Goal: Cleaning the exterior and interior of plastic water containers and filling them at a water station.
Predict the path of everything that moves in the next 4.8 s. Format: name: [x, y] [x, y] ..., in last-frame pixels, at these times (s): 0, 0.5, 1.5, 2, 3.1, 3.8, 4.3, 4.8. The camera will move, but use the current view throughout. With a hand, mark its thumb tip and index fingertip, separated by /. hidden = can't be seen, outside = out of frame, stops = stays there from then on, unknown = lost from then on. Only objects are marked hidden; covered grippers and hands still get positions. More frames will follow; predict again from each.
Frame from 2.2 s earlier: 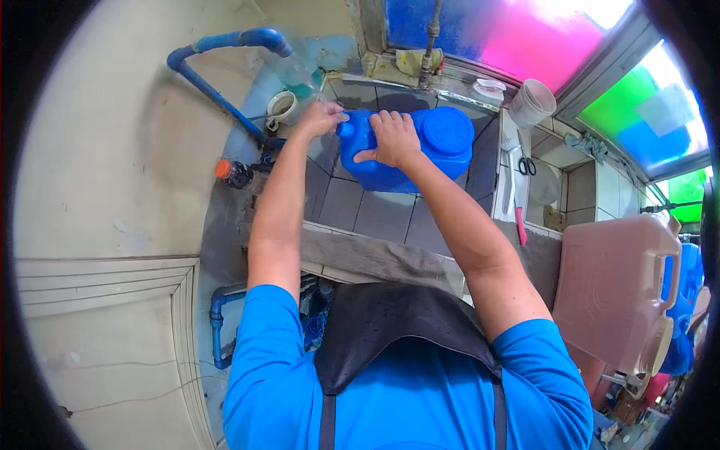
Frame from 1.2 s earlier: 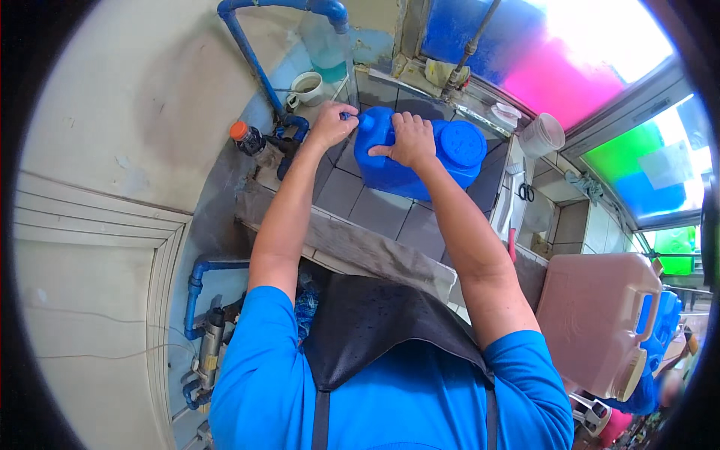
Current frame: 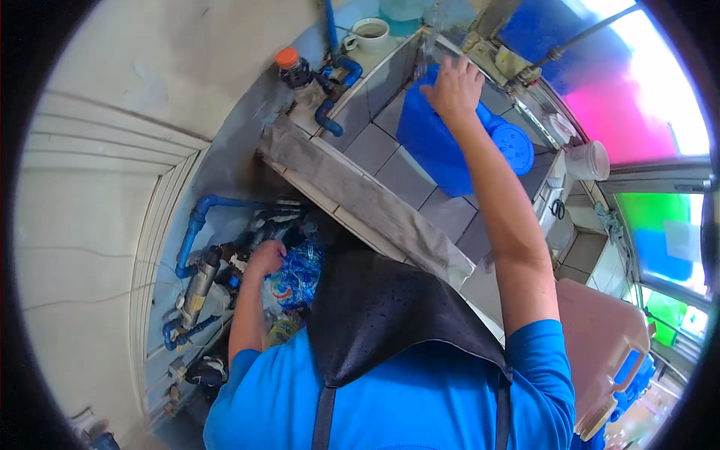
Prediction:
blue plastic water jug: [456, 137] [452, 134] [452, 132] [456, 132] [449, 138] [452, 120] [461, 120] [452, 122]
soapy scrubbing sponge: hidden hidden hidden hidden hidden hidden [605, 142] [512, 97]
left hand: [279, 261]/[282, 254] [285, 286]/[277, 283] [429, 65]/[412, 68] [425, 50]/[409, 56] [428, 113]/[437, 90] [440, 104]/[427, 83] [458, 99]/[438, 82] [464, 99]/[441, 87]
right hand: [422, 87]/[456, 71] [439, 73]/[460, 71] [448, 106]/[460, 100] [447, 106]/[459, 99] [437, 99]/[441, 97] [574, 147]/[575, 147] [606, 137]/[604, 135] [497, 100]/[519, 91]

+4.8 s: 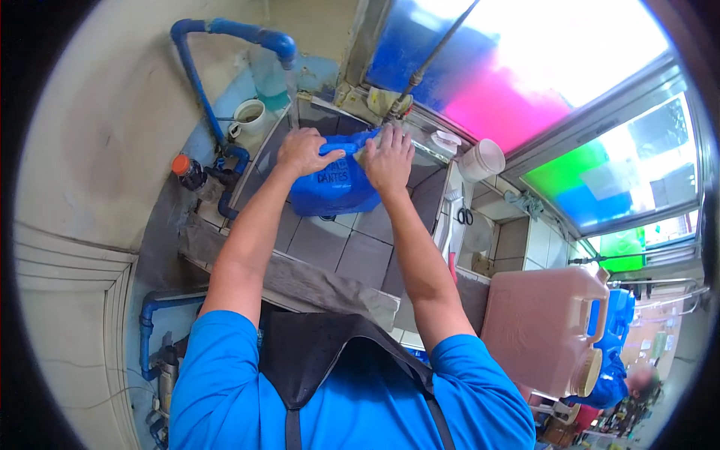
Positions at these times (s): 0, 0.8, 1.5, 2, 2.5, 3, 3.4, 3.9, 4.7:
blue plastic water jug: [338, 178] [344, 181] [347, 189] [301, 191] [322, 189] [329, 189] [344, 199] [334, 202] [330, 176]
soapy scrubbing sponge: [386, 134] [372, 155] [338, 167] [286, 125] [336, 218] [360, 207] [370, 181] [390, 212] [326, 155]
left hand: [342, 153]/[321, 148] [340, 162]/[321, 153] [339, 144]/[333, 130] [308, 162]/[287, 156] [292, 174]/[294, 178] [293, 167]/[292, 169] [306, 178]/[308, 171] [294, 180]/[296, 173] [312, 132]/[300, 122]
right hand: [372, 142]/[391, 125] [373, 140]/[375, 141] [332, 172]/[344, 154] [279, 132]/[291, 125] [328, 220]/[344, 196] [355, 208]/[365, 203] [375, 177]/[391, 161] [399, 204]/[393, 210] [323, 165]/[339, 154]

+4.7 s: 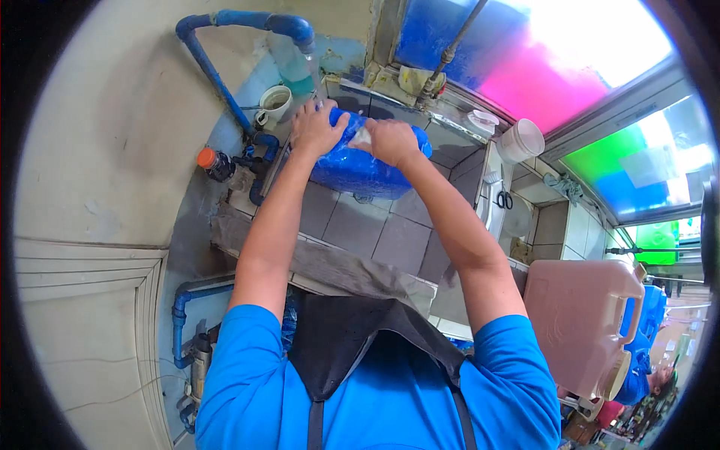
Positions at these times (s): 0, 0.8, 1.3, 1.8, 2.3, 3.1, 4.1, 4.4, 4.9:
blue plastic water jug: [366, 160] [347, 156] [362, 165] [383, 162] [366, 182] [366, 197] [365, 172] [370, 170] [365, 162]
soapy scrubbing sponge: [361, 138] [328, 103] [401, 179] [406, 162] [423, 159] [446, 154] [384, 180] [403, 160] [518, 115]
left hand: [345, 115]/[332, 106] [341, 146]/[338, 135] [323, 157]/[320, 155] [346, 157]/[346, 149] [313, 181]/[316, 170] [307, 203]/[310, 198] [300, 192]/[307, 183] [305, 178]/[314, 167] [332, 136]/[340, 126]
right hand: [359, 149]/[374, 137] [317, 112]/[327, 100] [386, 172]/[397, 173] [395, 171]/[415, 156] [430, 197]/[416, 200] [445, 148]/[440, 153] [396, 176]/[403, 155] [408, 165]/[410, 147] [522, 113]/[525, 109]

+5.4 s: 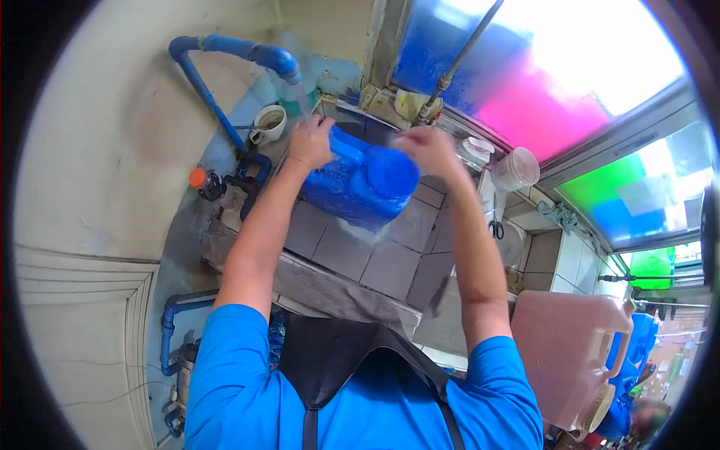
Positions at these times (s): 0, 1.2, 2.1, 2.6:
blue plastic water jug: [357, 182] [341, 193] [337, 204] [335, 199]
left hand: [332, 149]/[335, 125] [334, 151]/[330, 130] [338, 142]/[333, 114] [317, 136]/[326, 111]
right hand: [398, 141]/[404, 139] [348, 193]/[361, 170] [338, 193]/[349, 178] [335, 202]/[347, 189]

